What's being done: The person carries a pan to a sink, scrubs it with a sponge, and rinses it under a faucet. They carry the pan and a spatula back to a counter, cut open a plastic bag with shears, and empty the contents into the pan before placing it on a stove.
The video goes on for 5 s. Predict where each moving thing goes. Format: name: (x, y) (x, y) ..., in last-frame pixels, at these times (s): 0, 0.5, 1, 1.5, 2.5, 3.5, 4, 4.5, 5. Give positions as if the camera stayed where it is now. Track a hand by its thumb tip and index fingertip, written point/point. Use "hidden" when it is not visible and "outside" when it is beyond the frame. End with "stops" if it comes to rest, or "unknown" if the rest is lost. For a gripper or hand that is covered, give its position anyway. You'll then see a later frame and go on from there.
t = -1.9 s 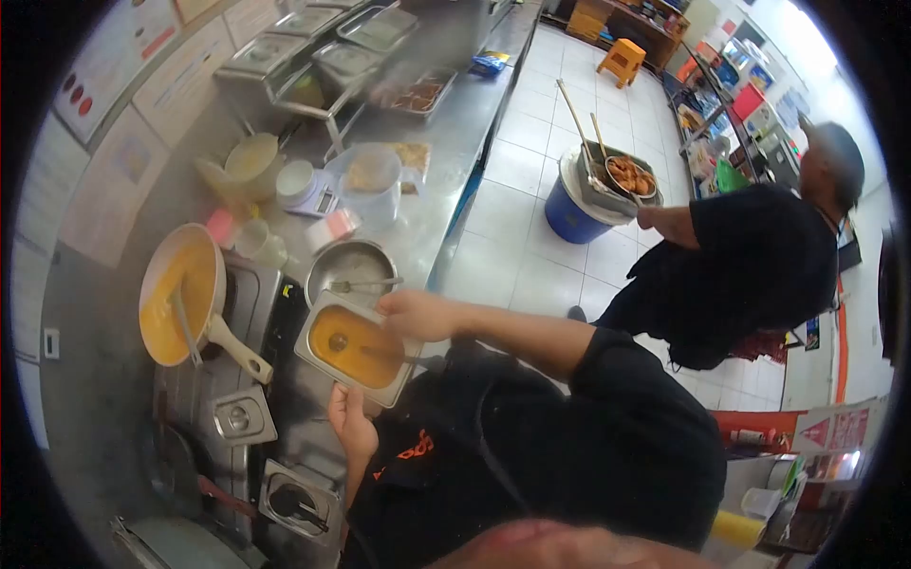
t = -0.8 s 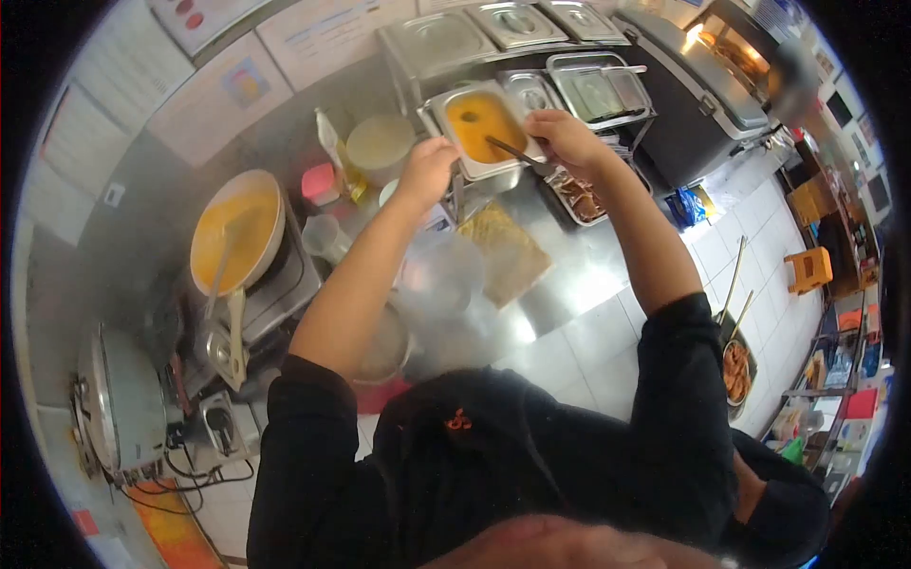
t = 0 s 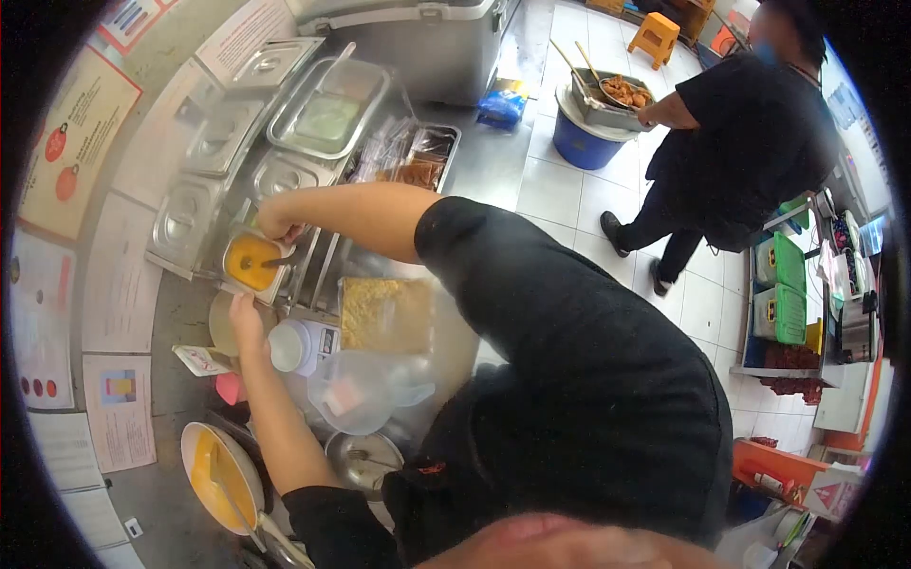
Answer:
small square steel lid: (298, 554) (298, 554) (298, 554) (298, 554) (313, 556) (258, 268) stops
cream frying pan with orange sauce residue: (222, 478) (222, 478) (222, 478) (222, 478) (222, 478) (222, 478) (224, 477) (256, 528) outside
grey slotted spatula: (223, 486) (223, 486) (223, 486) (223, 486) (223, 486) (223, 486) (237, 503) (265, 554) outside
left hand: (248, 291)/(255, 295) (270, 304)/(267, 306) (259, 320)/(262, 326) (371, 540)/(368, 545) (304, 564)/(300, 563) (257, 262)/(250, 263) (288, 535)/(286, 547) outside outside
right hand: (267, 240)/(278, 242) (275, 248)/(281, 233) (275, 237)/(271, 231) (430, 298)/(430, 297) (391, 462)/(389, 453) (565, 247)/(571, 233) (514, 216)/(517, 207) (438, 307)/(437, 298) outside

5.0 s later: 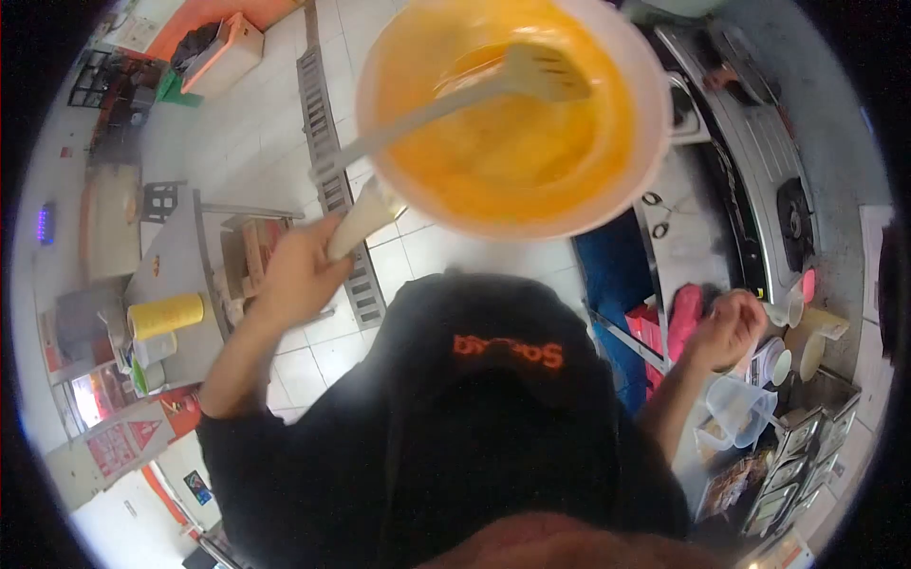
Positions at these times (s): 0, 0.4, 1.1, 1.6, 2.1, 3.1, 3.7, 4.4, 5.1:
cream frying pan with orange sauce residue: (512, 114) (300, 93) (194, 111) (164, 139) (139, 164) (113, 158) (110, 147) (107, 129) (105, 127)
grey slotted spatula: (470, 97) (279, 97) (186, 109) (156, 138) (132, 161) (108, 158) (104, 149) (102, 132) (100, 132)
left hand: (350, 259)/(349, 242) (268, 196)/(263, 193) (203, 131)/(201, 137) (167, 131)/(167, 136) (140, 150)/(141, 153) (113, 157)/(113, 158) (106, 149)/(107, 150) (102, 138)/(103, 139) (101, 136)/(102, 136)
right hand: (736, 298)/(745, 299) (556, 33)/(568, 29) (281, 34)/(284, 32) (280, 33)/(286, 32) (172, 81)/(173, 80) (153, 98)/(155, 96) (130, 109)/(132, 107) (137, 97)/(139, 96) (112, 101)/(113, 100)

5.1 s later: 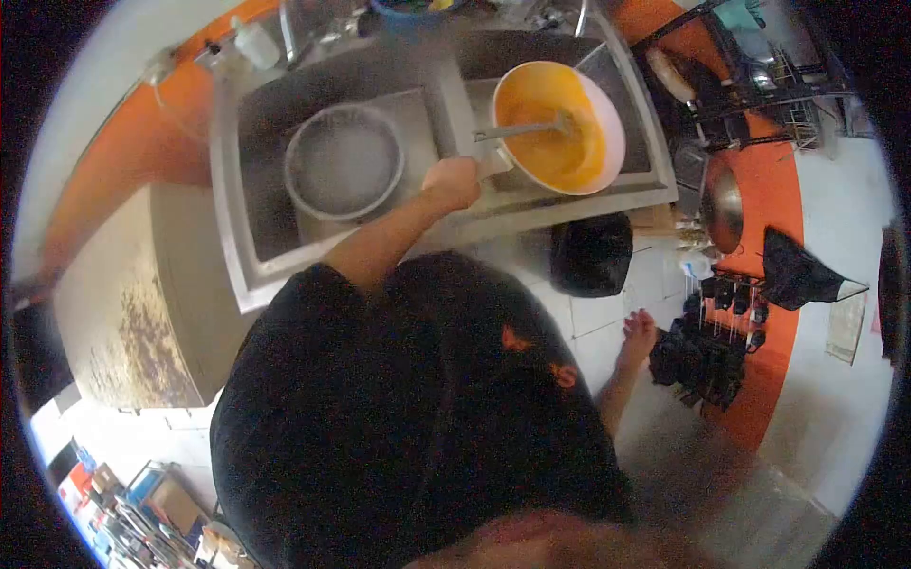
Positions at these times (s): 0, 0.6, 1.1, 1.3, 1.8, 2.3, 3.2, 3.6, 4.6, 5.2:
cream frying pan with orange sauce residue: (558, 128) (523, 142) (518, 146) (521, 152) (511, 169) (540, 161) (540, 142) stops
grey slotted spatula: (530, 129) (531, 132) (533, 136) (527, 139) (504, 102) (535, 117) (567, 109) (581, 106) hidden hidden
yellow-green sponge: hidden outside outside outside outside (417, 14) (549, 76) (607, 142) (646, 167) (651, 158)
left hand: (469, 182)/(465, 179) (502, 192)/(489, 191) (537, 195)/(512, 196) (525, 191)/(506, 198) (499, 206)/(492, 204) (516, 206)/(510, 205) (532, 149)/(527, 136) (571, 121)/(569, 118) (578, 88)/(576, 82) (570, 94)/(566, 91)
right hand: (636, 318)/(643, 310) (555, 55)/(565, 37) (532, 61)/(533, 46) (562, 92)/(558, 84) (543, 93)/(537, 94) (429, 11)/(426, 2) (558, 79)/(541, 67) (615, 140)/(600, 136) (646, 170)/(630, 165) (651, 163)/(630, 161)

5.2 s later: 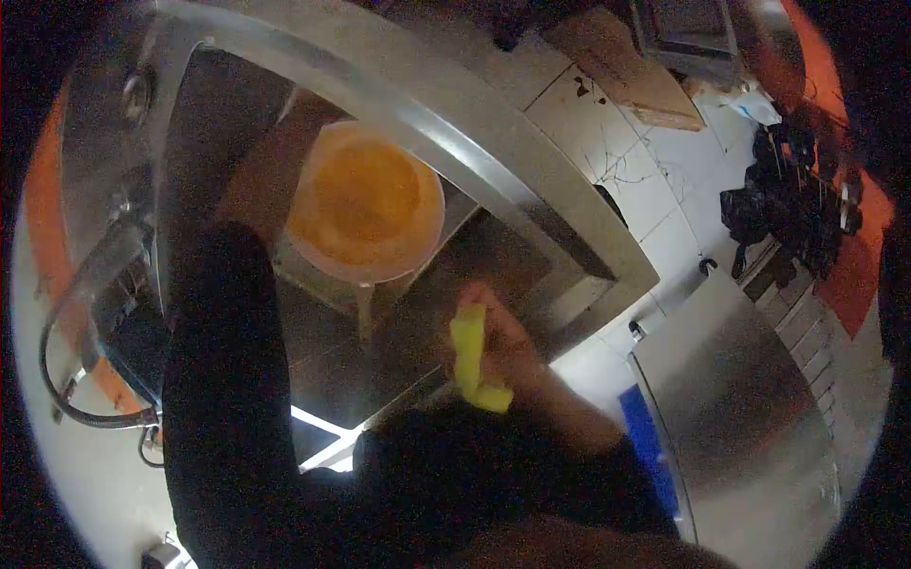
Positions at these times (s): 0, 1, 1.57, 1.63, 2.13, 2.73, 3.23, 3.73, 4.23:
grey slotted spatula: hidden (283, 395) (289, 441) (283, 438) (298, 423) (267, 437) (248, 438) (301, 406) (307, 382)
yellow-green sponge: (474, 358) (451, 369) (315, 384) (316, 371) hidden hidden hidden (359, 319) (278, 272)
left hand: (342, 68)/(337, 60) (296, 410)/(314, 405) (316, 456)/(320, 448) (313, 454)/(316, 445) (323, 444)/(324, 430) (275, 441)/(292, 429) (274, 451)/(277, 441) (315, 414)/(311, 397) (324, 388)/(322, 368)
right hand: (483, 367)/(461, 304) (482, 360)/(431, 320) (290, 359)/(285, 352) (288, 336)/(285, 328) (277, 329)/(289, 303) (335, 303)/(345, 291) (338, 284)/(346, 277) (358, 318)/(358, 298) (286, 289)/(291, 275)

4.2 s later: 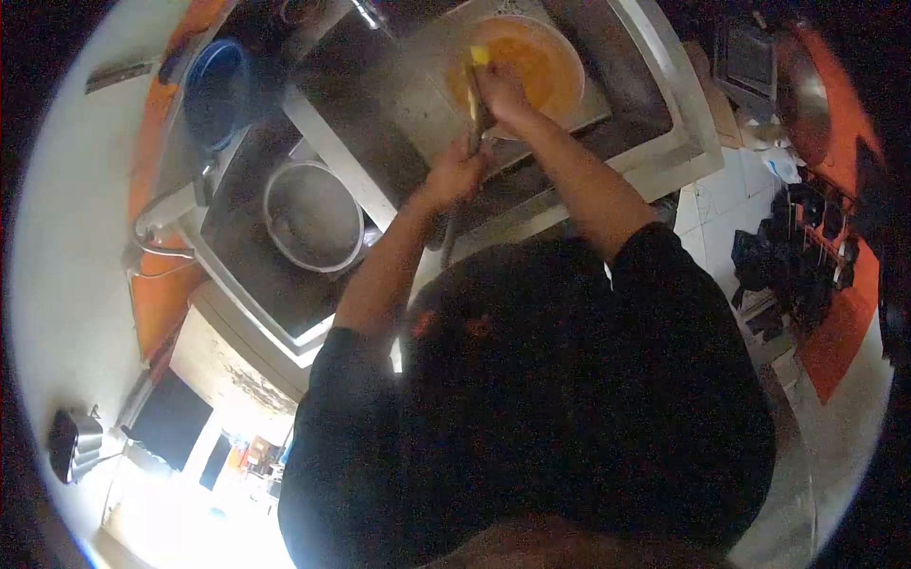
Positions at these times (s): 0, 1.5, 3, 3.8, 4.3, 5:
grey slotted spatula: (471, 139) (474, 154) (484, 170) (504, 141) (477, 132) (409, 94)
yellow-green sponge: (481, 60) (492, 119) (460, 120) (472, 109) (480, 102) (486, 145)
left hand: (487, 150)/(483, 141) (470, 135)/(470, 128) (457, 120)/(464, 116) (474, 118)/(453, 86) (447, 84)/(445, 93) (398, 72)/(414, 89)
right hand: (473, 78)/(476, 75) (493, 124)/(500, 114) (466, 135)/(467, 113) (462, 96)/(456, 110) (459, 117)/(465, 123) (482, 132)/(480, 155)

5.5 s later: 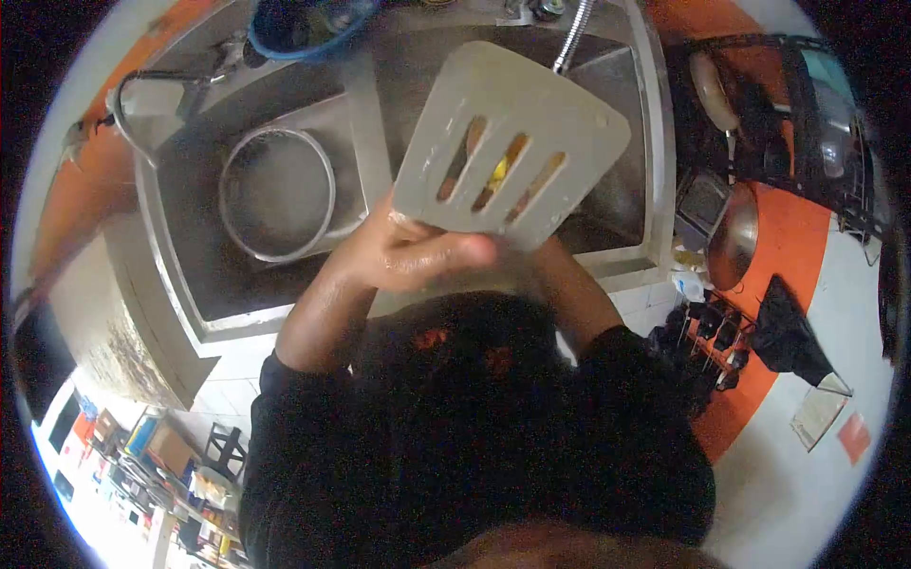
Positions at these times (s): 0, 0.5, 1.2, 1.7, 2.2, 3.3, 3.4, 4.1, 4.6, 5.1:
cream frying pan with orange sauce residue: (524, 171) (524, 171) (524, 171) (524, 171) (524, 171) (538, 161) (540, 157) (527, 169) (511, 187) (475, 191)
grey slotted spatula: (505, 164) (173, 294) (117, 315) (121, 330) stops
yellow-green sponge: (500, 172) (483, 175) (519, 172) (345, 21) hidden (629, 217) (624, 216) (507, 182) (489, 114) hidden
left hand: (479, 254)/(500, 193) (167, 296)/(157, 286) (111, 309)/(101, 318) (168, 242)/(159, 243) unknown
right hand: (485, 172)/(477, 165) (485, 150)/(472, 152) (522, 144)/(525, 146) (356, 16)/(358, 7) unknown

